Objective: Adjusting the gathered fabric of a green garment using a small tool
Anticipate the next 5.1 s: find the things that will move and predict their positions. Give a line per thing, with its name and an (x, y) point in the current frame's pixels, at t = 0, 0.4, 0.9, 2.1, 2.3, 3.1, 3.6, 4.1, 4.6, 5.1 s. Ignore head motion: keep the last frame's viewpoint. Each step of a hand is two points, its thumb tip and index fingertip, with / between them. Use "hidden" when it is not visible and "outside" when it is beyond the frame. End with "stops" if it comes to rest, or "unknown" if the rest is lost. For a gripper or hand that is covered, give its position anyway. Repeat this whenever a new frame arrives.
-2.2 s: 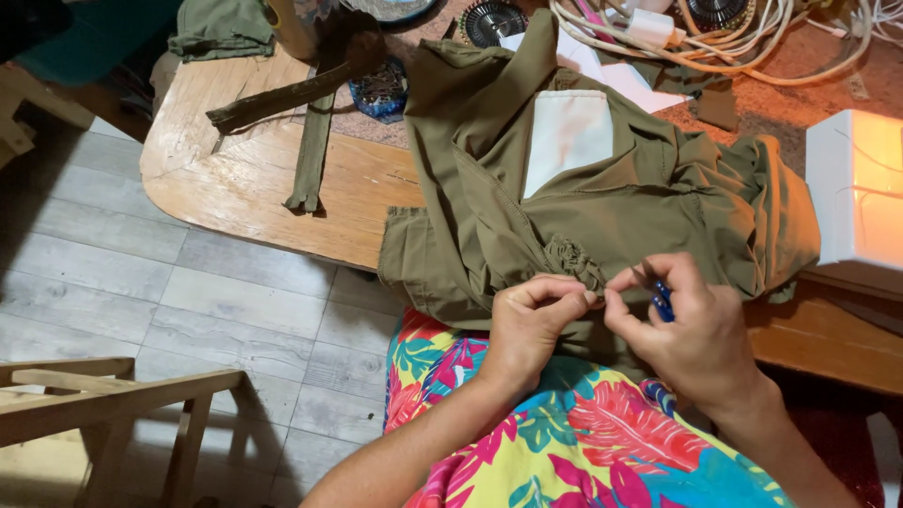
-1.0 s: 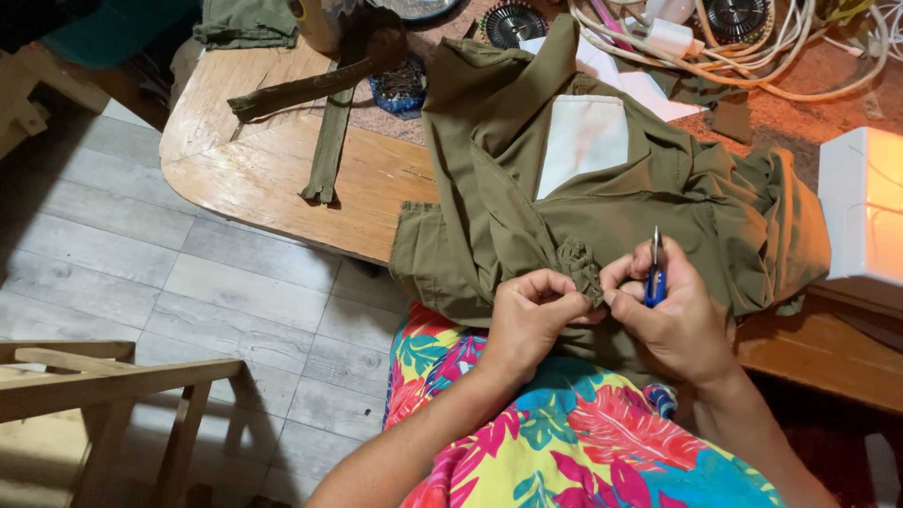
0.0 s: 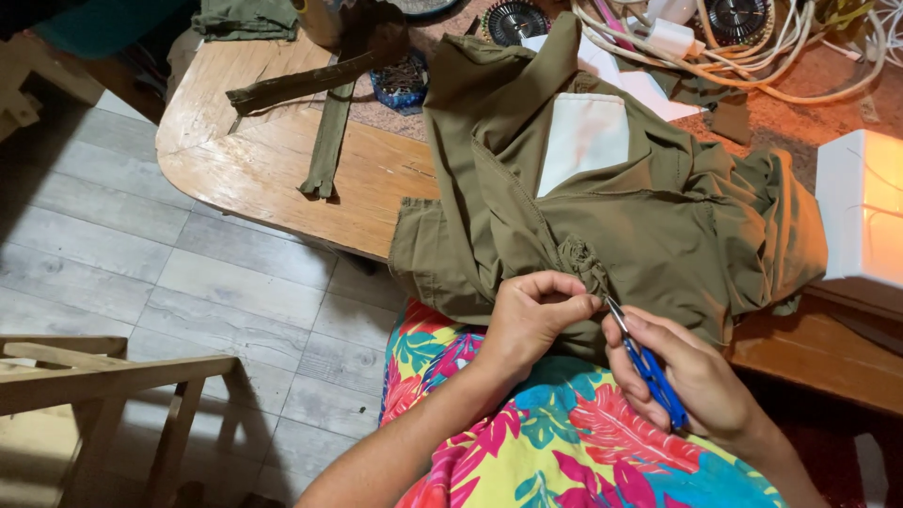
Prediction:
blue-handled thread snips: (643, 361) (645, 356) (647, 355) (649, 349) (649, 348) (640, 297) (623, 272) (628, 293) (618, 276) (649, 318)
right hand: (625, 318)/(611, 344) (624, 312)/(613, 340) (621, 314)/(614, 342) (628, 309)/(619, 339) (628, 308)/(619, 335) (611, 294)/(614, 294) (607, 284)/(615, 301) (601, 299)/(604, 309) (599, 293)/(599, 296) (642, 283)/(618, 286)

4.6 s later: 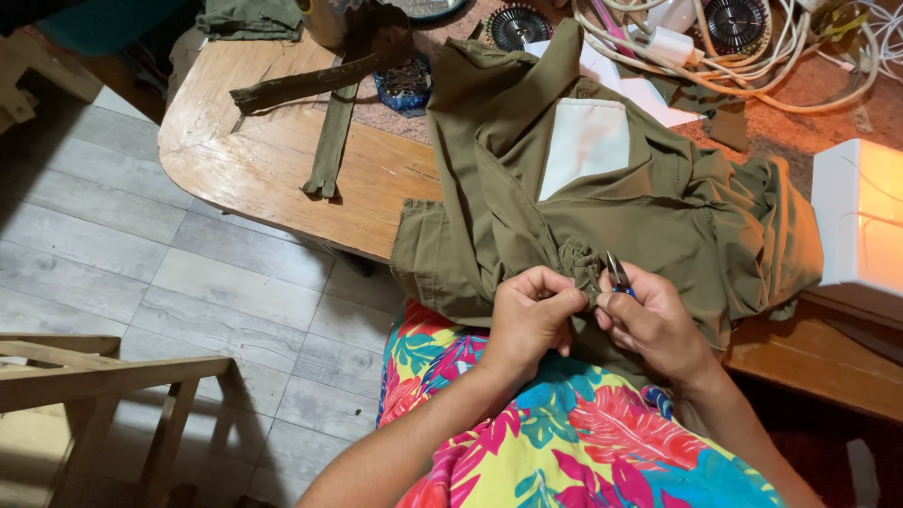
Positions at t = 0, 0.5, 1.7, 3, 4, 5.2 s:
blue-handled thread snips: (619, 279) (650, 321) (637, 356) (639, 325) (645, 301) (635, 284)
right hand: (601, 296)/(601, 299) (644, 286)/(619, 289) (622, 315)/(604, 343) (613, 314)/(626, 317) (608, 302)/(611, 302) (605, 294)/(604, 299)

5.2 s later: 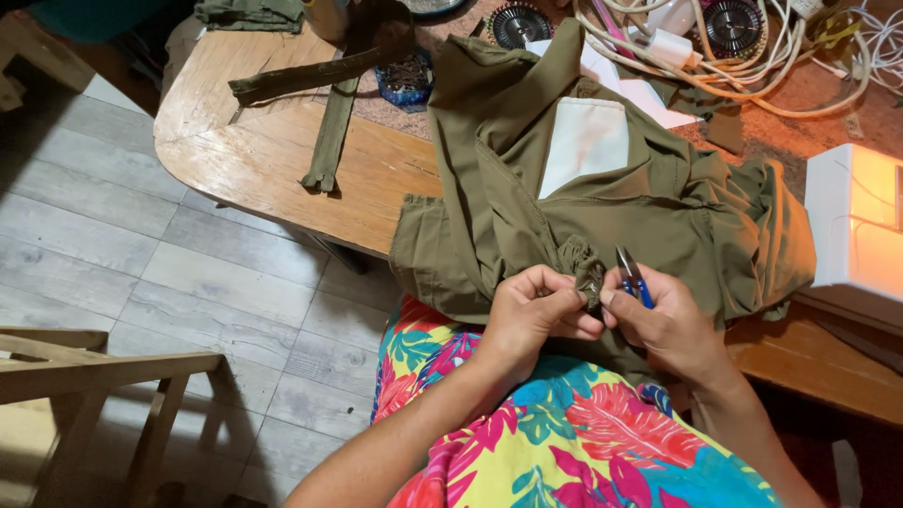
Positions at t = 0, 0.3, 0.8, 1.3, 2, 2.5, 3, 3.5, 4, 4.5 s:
blue-handled thread snips: (635, 282) (660, 296) (632, 361) (638, 357) (637, 357) (637, 360) (646, 354) (637, 284) (629, 300) (627, 301)
left hand: (584, 299)/(578, 298) (588, 300)/(580, 296) (591, 296)/(578, 295) (594, 297)/(581, 297) (597, 297)/(583, 296) (596, 299)/(582, 299) (596, 296)/(580, 296) (592, 307)/(580, 297) (580, 292)/(580, 267) (571, 302)/(570, 298)
right hand: (605, 291)/(603, 297) (624, 297)/(623, 290) (616, 316)/(601, 343) (622, 315)/(610, 344) (619, 313)/(609, 344) (615, 315)/(612, 344) (621, 314)/(621, 347) (595, 282)/(604, 273) (592, 292)/(602, 289) (592, 289)/(599, 293)

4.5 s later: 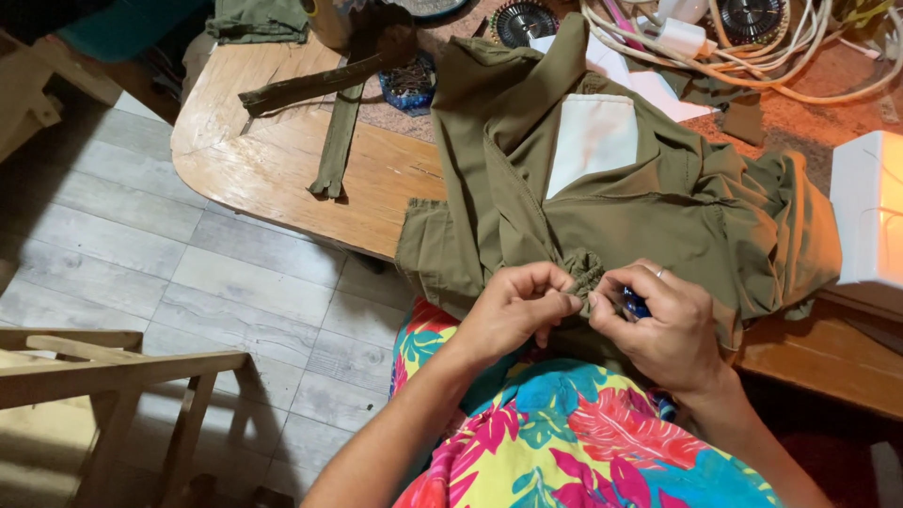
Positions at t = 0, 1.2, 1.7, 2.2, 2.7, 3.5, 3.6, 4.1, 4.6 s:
blue-handled thread snips: (631, 303) (647, 308) (651, 321) (646, 326) (638, 331) (643, 332) (624, 320) (611, 333) (613, 333)
left hand: (575, 304)/(574, 300) (568, 286)/(573, 283) (570, 286)/(577, 283) (574, 292)/(583, 291) (565, 287)/(577, 287) (567, 299)/(574, 312) (566, 298)/(574, 312) (571, 307)/(578, 318) (572, 309)/(581, 320)
right hand: (596, 291)/(602, 295) (593, 302)/(604, 289) (596, 307)/(603, 301) (599, 314)/(605, 308) (599, 315)/(602, 309) (628, 307)/(605, 322) (603, 313)/(597, 347) (593, 333)/(619, 364) (594, 333)/(622, 362)

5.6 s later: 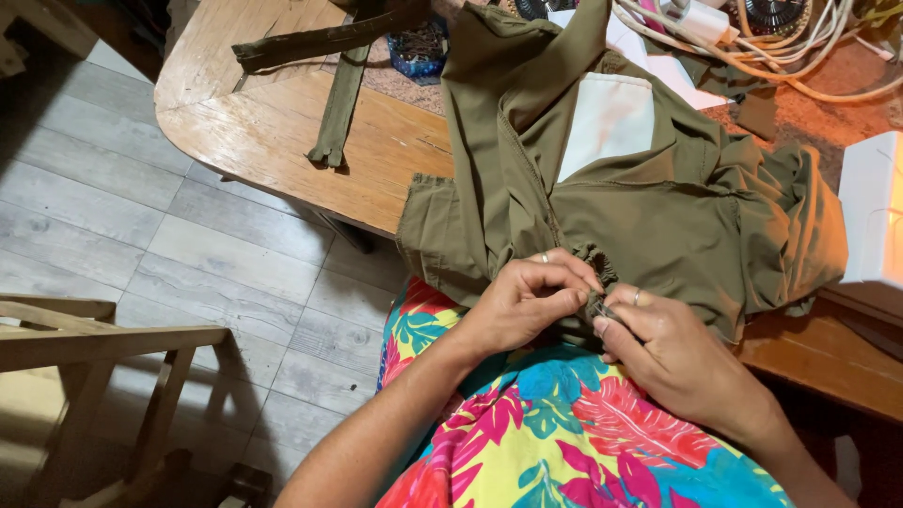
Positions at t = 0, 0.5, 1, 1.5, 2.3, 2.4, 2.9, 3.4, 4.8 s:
right hand: (599, 319)/(622, 349) (598, 318)/(597, 351) (599, 319)/(599, 351) (597, 318)/(610, 358) (599, 319)/(617, 352) (599, 318)/(617, 354) (596, 317)/(598, 345) (594, 318)/(593, 340) (593, 320)/(616, 351)

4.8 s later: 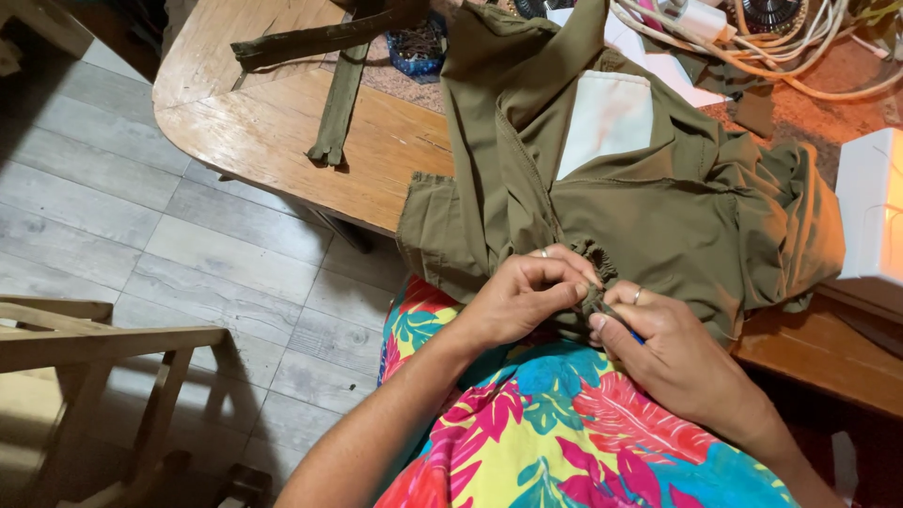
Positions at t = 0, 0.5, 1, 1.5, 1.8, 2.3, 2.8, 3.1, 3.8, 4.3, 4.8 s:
right hand: (594, 317)/(617, 347) (597, 317)/(622, 348) (593, 316)/(617, 345) (594, 311)/(606, 335) (595, 314)/(593, 333) (594, 313)/(601, 343) (594, 313)/(596, 335) (597, 309)/(591, 332) (599, 312)/(601, 344) (597, 316)/(608, 347) (602, 307)/(596, 337)

